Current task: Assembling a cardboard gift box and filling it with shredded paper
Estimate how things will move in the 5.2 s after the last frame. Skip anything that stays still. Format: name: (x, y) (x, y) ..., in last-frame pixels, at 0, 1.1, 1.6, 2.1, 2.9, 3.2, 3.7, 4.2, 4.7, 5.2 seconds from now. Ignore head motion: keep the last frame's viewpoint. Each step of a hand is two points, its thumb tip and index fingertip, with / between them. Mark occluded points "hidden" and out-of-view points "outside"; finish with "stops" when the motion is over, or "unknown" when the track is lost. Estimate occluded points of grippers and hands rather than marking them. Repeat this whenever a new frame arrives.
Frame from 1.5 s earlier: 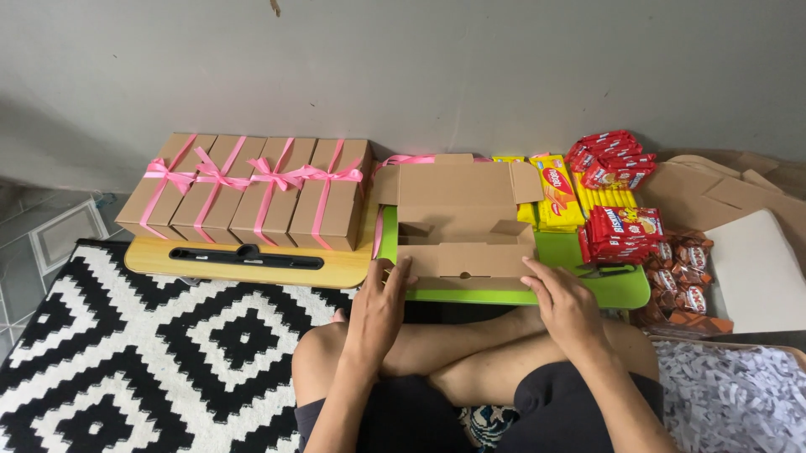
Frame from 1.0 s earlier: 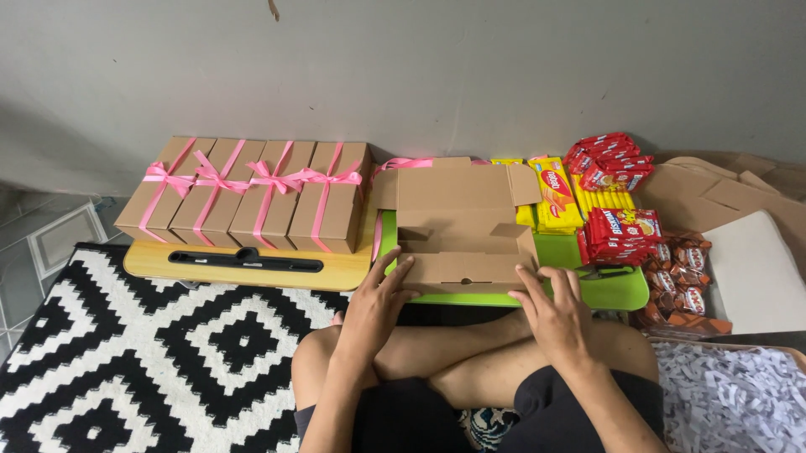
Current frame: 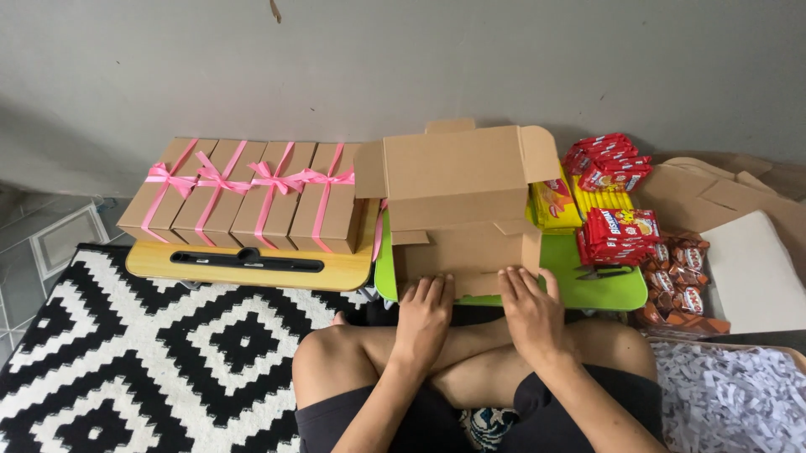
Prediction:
open brown cardboard gift box: (460, 214) (464, 212) (477, 204) stops
left hand: (446, 288)/(451, 276) (447, 278)/(446, 266) (458, 272)/(446, 251) (455, 267)/(436, 263) (436, 273)/(396, 271) (437, 265)/(401, 251) (422, 259)/(402, 255) (420, 258)/(400, 245) stops
right hand: (509, 290)/(501, 274) (508, 274)/(501, 264) (497, 276)/(499, 249) (497, 263)/(503, 248) (510, 276)/(542, 251) (511, 263)/(526, 264) (502, 251)/(527, 267) (501, 246)/(532, 251) (481, 268)/(485, 261) (459, 268)/(455, 261)

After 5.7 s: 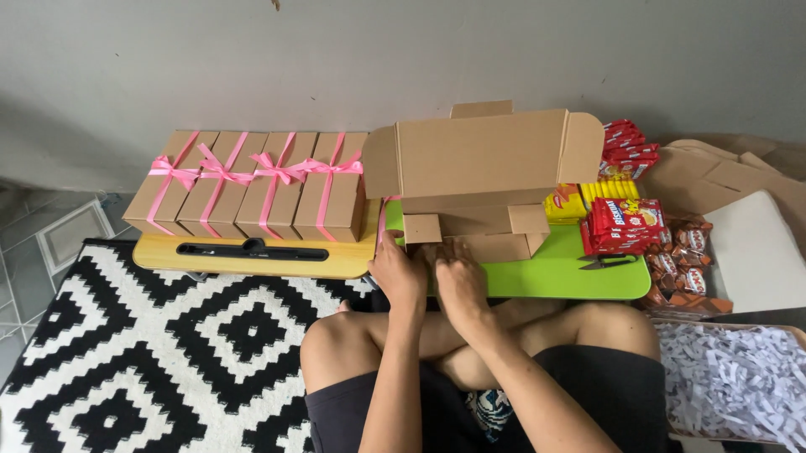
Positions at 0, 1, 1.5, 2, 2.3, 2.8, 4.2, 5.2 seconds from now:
open brown cardboard gift box: (476, 198) (476, 199) (478, 198) (475, 199) (476, 199) (478, 198) (480, 202) (498, 197)
left hand: (423, 247)/(400, 235) (419, 241)/(406, 242) (416, 244)/(405, 241) (416, 247)/(405, 243) (424, 254)/(414, 241) (422, 252)/(415, 242) (412, 247)/(409, 243) (428, 240)/(425, 239)
right hand: (439, 261)/(441, 254) (500, 261)/(506, 249) (450, 272)/(444, 261) (505, 268)/(508, 253) (503, 266)/(506, 252) (445, 269)/(444, 269) (492, 264)/(495, 250) (511, 258)/(547, 242)

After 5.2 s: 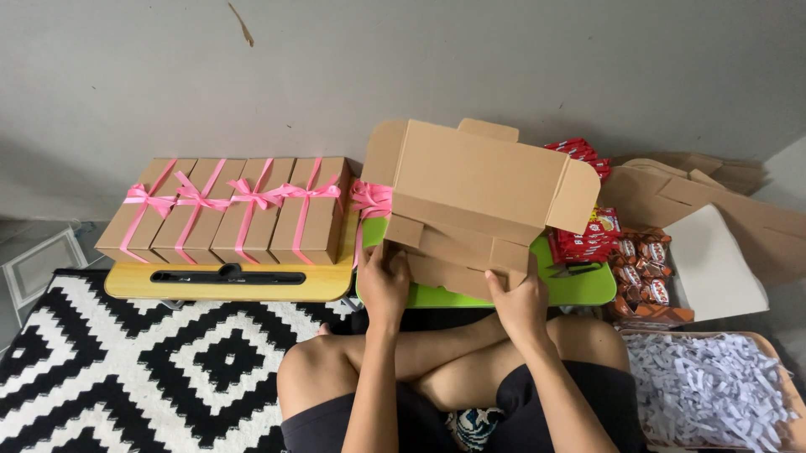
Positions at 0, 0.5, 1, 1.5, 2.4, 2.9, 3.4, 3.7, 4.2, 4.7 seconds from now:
open brown cardboard gift box: (469, 214) (458, 241) (457, 294) (464, 279) (443, 262) (446, 250) stops
left hand: (403, 257)/(400, 256) (394, 256)/(352, 237) (407, 260)/(380, 241) (399, 233)/(400, 242) (370, 252)/(389, 247) (387, 257)/(355, 264) (398, 243)/(388, 268) (397, 247)/(364, 257) (393, 251)/(372, 248) (393, 246)/(369, 245)
right hand: (485, 272)/(518, 255) (506, 344)/(489, 277) (513, 284)/(510, 258) (507, 292)/(510, 278) (469, 272)/(480, 248) (504, 263)/(479, 230) (499, 253)/(472, 239) (479, 255)/(456, 239) (478, 266)/(452, 240) (496, 259)/(485, 232)

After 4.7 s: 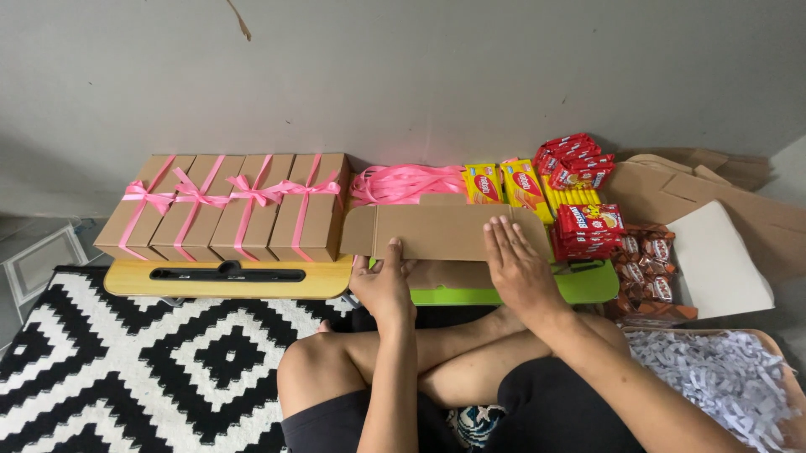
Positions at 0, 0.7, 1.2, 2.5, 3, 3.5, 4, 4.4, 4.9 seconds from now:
open brown cardboard gift box: (447, 244) (444, 244) (464, 266) (472, 267) (467, 259) (441, 265) (433, 278) (452, 272) (459, 273)
left hand: (393, 239)/(369, 238) (384, 238)/(363, 238) (426, 263)/(394, 210) (431, 245)/(428, 241) (436, 241)/(424, 205) (420, 273)/(426, 259) (372, 276)/(410, 261) (434, 275)/(424, 259) (404, 295)/(408, 278)
right hand: (496, 252)/(486, 225) (464, 266)/(462, 227) (518, 241)/(504, 235) (488, 242)/(482, 237) (505, 237)/(503, 231) (484, 273)/(484, 262) (494, 290)/(496, 267) (497, 279)/(507, 258) (527, 279)/(515, 266)

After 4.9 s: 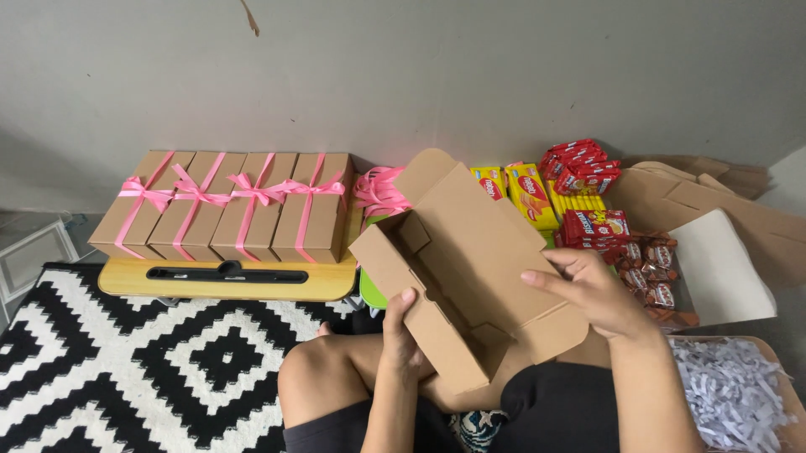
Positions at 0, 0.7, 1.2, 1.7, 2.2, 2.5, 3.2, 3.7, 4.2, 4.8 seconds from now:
open brown cardboard gift box: (462, 274) (460, 261) (469, 244) (460, 243) (463, 244) (462, 245) (464, 249) (467, 254) (462, 262) (466, 253)
left hand: (407, 295)/(410, 279) (445, 283)/(425, 262) (420, 258)/(353, 229) (388, 210)/(393, 198) (414, 211)/(409, 220) (398, 204)/(405, 227) (395, 202)/(401, 224) (416, 224)/(401, 215) (415, 263)/(392, 228) (404, 255)/(398, 240)
right hand: (532, 281)/(519, 268) (553, 265)/(548, 244) (532, 209)/(546, 186) (533, 203)/(523, 182) (495, 199)/(516, 225) (517, 200)/(519, 230) (521, 195)/(511, 208) (512, 211)/(521, 210) (494, 263)/(523, 219) (504, 249)/(527, 237)

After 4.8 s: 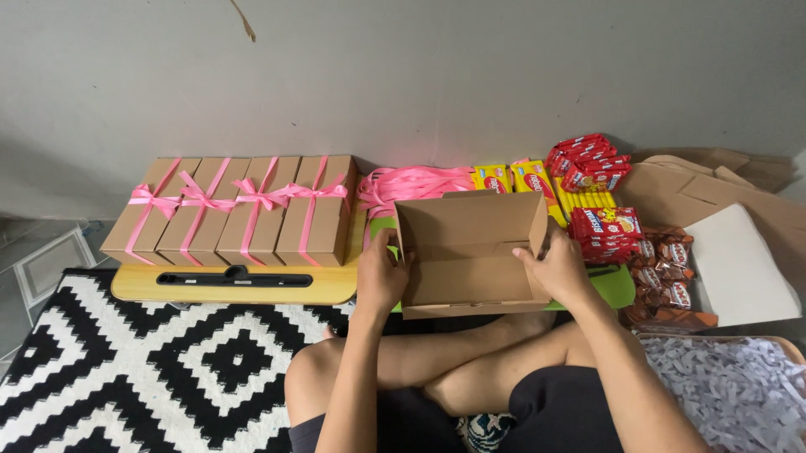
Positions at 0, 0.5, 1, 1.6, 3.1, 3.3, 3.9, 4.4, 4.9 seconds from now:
open brown cardboard gift box: (471, 255) (470, 256) (470, 268) (476, 273) (479, 262) stops
left hand: (408, 259)/(402, 243) (406, 260)/(390, 221) (408, 255)/(399, 253) (416, 275)/(402, 250) (429, 248)/(411, 218) (431, 250)/(411, 218) (418, 248)/(408, 227) (425, 253)/(413, 236) (430, 255)/(413, 232)
right hand: (511, 251)/(535, 238) (518, 258)/(536, 255) (512, 271)/(528, 253) (526, 263)/(538, 247) (555, 236)/(533, 228) (558, 241)/(536, 232) (552, 241)/(538, 229) (552, 243)/(535, 233) (554, 235)/(540, 230)

